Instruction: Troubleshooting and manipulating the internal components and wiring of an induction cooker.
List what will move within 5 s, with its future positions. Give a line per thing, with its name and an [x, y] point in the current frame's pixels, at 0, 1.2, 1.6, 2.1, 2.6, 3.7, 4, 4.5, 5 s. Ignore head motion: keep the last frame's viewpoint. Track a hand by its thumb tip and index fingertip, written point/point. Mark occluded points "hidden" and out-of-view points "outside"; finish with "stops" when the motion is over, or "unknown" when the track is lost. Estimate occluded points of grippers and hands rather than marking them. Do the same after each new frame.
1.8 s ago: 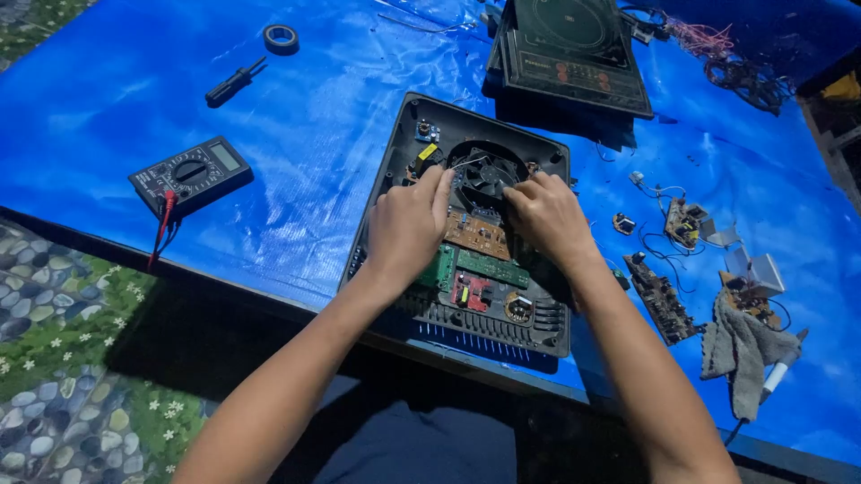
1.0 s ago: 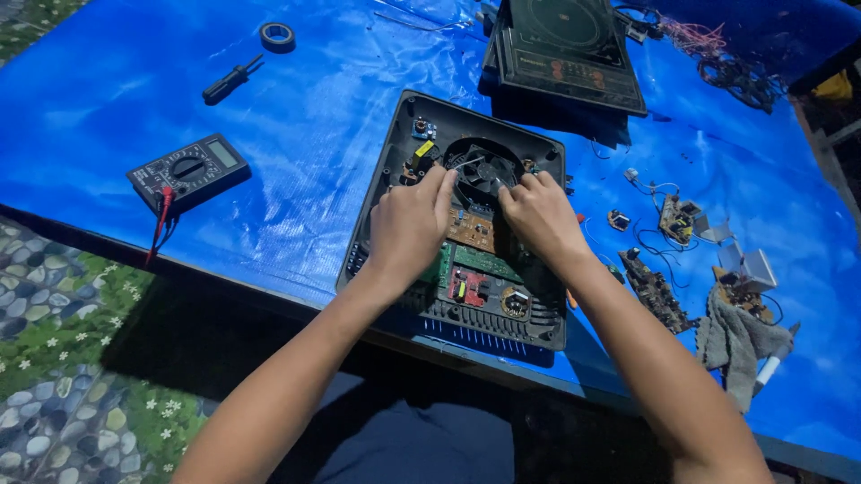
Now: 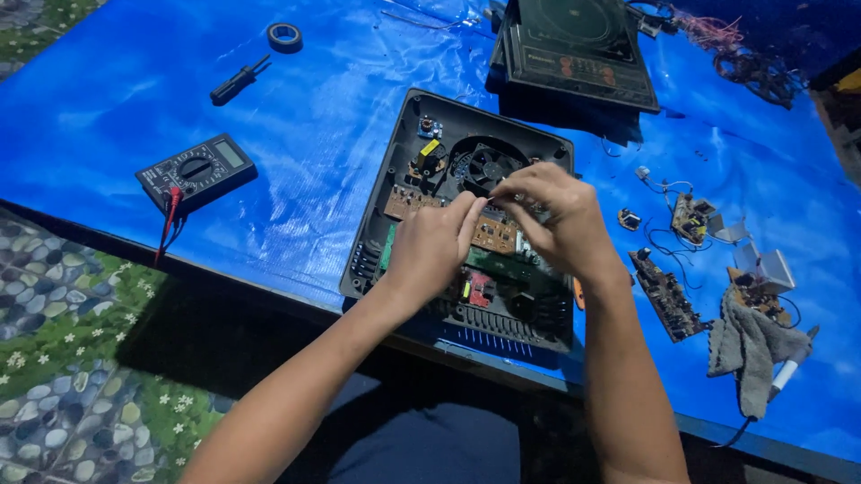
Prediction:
left hand: [480, 204]/[467, 223] [448, 250]/[429, 232] [443, 249]/[426, 232] [438, 247]/[425, 234] [424, 237]/[422, 209] [425, 238]/[419, 225] stops
right hand: [504, 202]/[495, 192] [536, 232]/[534, 226] [537, 244]/[535, 239] [536, 244]/[534, 238] [533, 244]/[533, 240] [498, 235]/[495, 227] [497, 239]/[495, 231] [494, 239]/[497, 233] [490, 240]/[493, 235]

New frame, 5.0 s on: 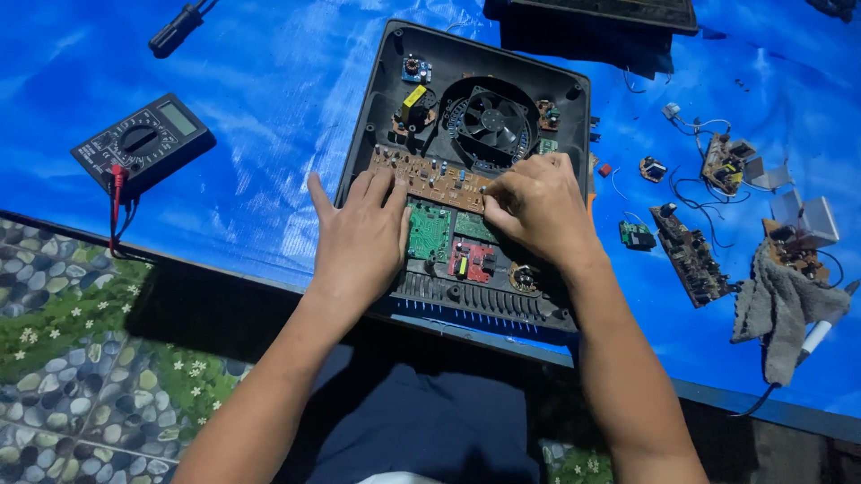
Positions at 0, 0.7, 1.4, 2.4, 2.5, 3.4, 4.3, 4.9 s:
left hand: [406, 204]/[403, 186] [408, 204]/[404, 186] [406, 207]/[404, 188] [404, 209]/[403, 188] [404, 209]/[403, 188] [405, 211]/[402, 189] [405, 211]/[405, 187] [366, 224]/[356, 175]
right hand: [489, 198]/[492, 192] [488, 197]/[492, 193] [495, 198]/[493, 191] [494, 195]/[495, 190] [493, 194]/[493, 189] [493, 194]/[493, 191] [493, 196]/[490, 184] [527, 169]/[531, 144]

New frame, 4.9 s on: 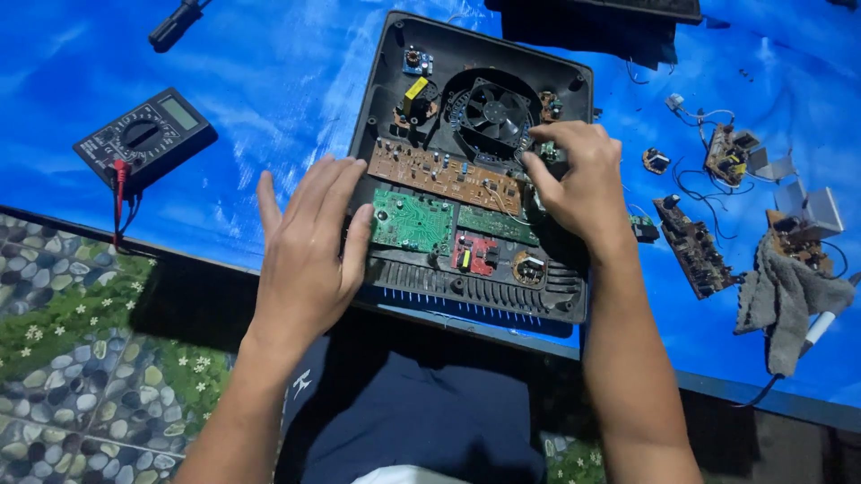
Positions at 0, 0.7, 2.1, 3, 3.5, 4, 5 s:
left hand: [369, 214]/[359, 163] [364, 222]/[356, 186] [362, 224]/[353, 192] [382, 213]/[375, 169] [425, 218]/[465, 171] [439, 150]/[466, 96] [471, 152]/[499, 124]
right hand: [530, 160]/[534, 134] [524, 154]/[520, 143] [514, 148]/[512, 142] [520, 146]/[512, 140] [531, 152]/[526, 137] [537, 169]/[539, 155] [512, 187]/[510, 178]

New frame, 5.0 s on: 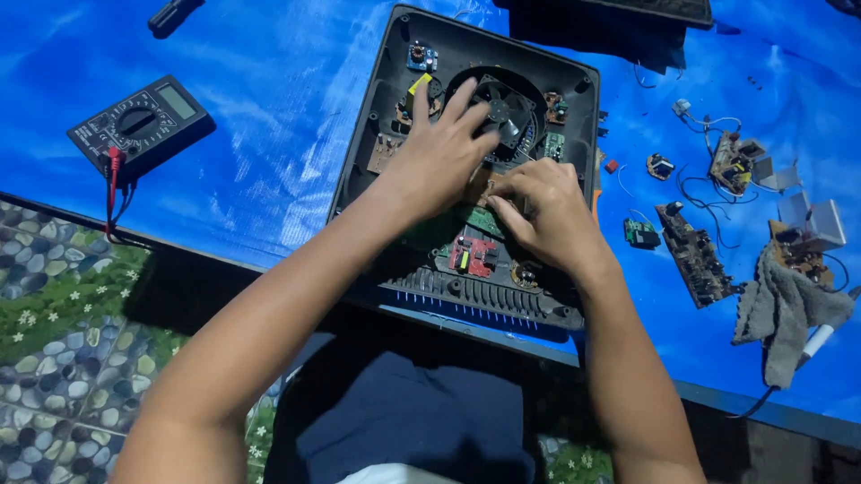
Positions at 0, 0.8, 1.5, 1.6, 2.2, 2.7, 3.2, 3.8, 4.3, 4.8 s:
thin white wire: hidden hidden hidden hidden hidden hidden [586, 234] [517, 306] [512, 382] [447, 405]
left hand: [465, 158]/[494, 130] [463, 183]/[482, 138] [572, 197]/[573, 166] [563, 193]/[566, 175] [548, 219]/[560, 205] [522, 227]/[533, 216] [422, 177]/[440, 162] [473, 201]/[490, 260] [507, 290]/[471, 334] [418, 302]/[403, 365]
right hand: [504, 195]/[502, 185] [571, 160]/[569, 151] [559, 193]/[566, 187] [554, 196]/[565, 192] [545, 209]/[560, 201] [530, 220]/[544, 212] [640, 184]/[644, 174] [554, 225]/[544, 224] [516, 252]/[511, 253] [500, 236]/[503, 213]

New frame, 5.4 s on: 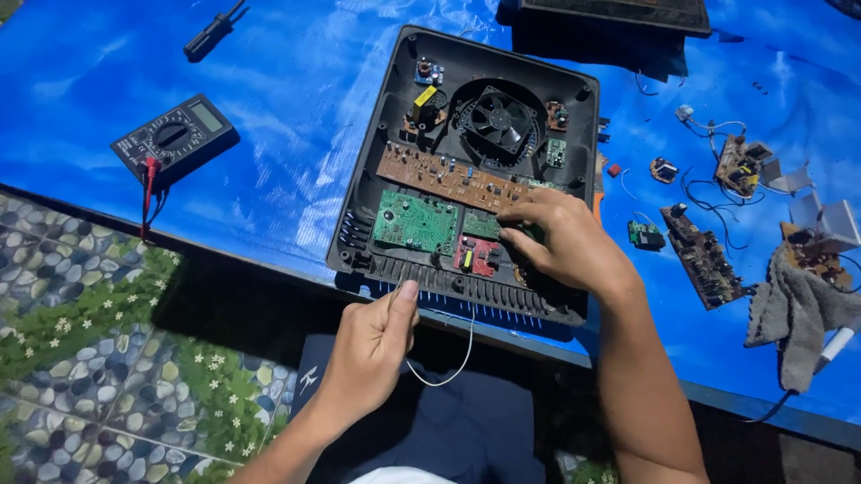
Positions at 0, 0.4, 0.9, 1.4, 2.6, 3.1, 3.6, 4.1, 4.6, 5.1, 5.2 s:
thin white wire: [441, 383] [434, 381] [433, 382] [445, 388] [484, 310] [505, 269] [502, 217] [595, 191] [502, 275] [483, 217] [481, 209]
left hand: [411, 291]/[408, 349] [403, 289]/[400, 346] [400, 290]/[399, 348] [415, 293]/[404, 352] [422, 283]/[425, 343] [454, 276]/[429, 326] [434, 245]/[424, 293] [372, 246]/[380, 294] [451, 265]/[455, 248] [397, 189]/[421, 226] [404, 181]/[425, 217]
right hand: [509, 234]/[507, 215] [513, 223]/[510, 208] [506, 216]/[512, 192] [501, 226]/[498, 201] [578, 295]/[570, 288] [576, 228]/[574, 218] [573, 162]/[572, 155] [690, 140]/[690, 139] [524, 214]/[526, 183] [520, 159]/[516, 139] [525, 145]/[519, 134]

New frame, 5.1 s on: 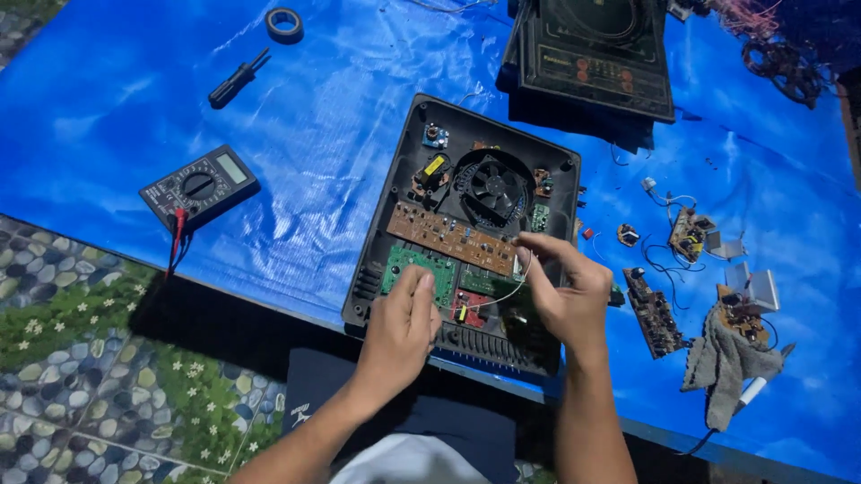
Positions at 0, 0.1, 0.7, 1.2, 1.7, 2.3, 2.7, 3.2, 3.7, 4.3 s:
thin white wire: [492, 301] [490, 292] [480, 256] [473, 238] [470, 234] [467, 232] [469, 235] [481, 236] [487, 230] [481, 221]
left hand: [425, 276]/[441, 305] [430, 269]/[444, 297] [423, 238]/[440, 263] [412, 219]/[430, 239] [408, 214]/[425, 233] [406, 212]/[424, 230] [409, 210]/[427, 231] [425, 201]/[441, 221] [435, 188]/[450, 205] [431, 191]/[445, 206]
right hand: [522, 250]/[521, 234] [526, 236]/[523, 228] [526, 223]/[518, 212] [517, 216]/[509, 205] [517, 216]/[509, 205] [511, 217]/[506, 208] [504, 221]/[505, 208] [505, 222]/[505, 209] [503, 219]/[509, 207] [512, 215]/[505, 193]

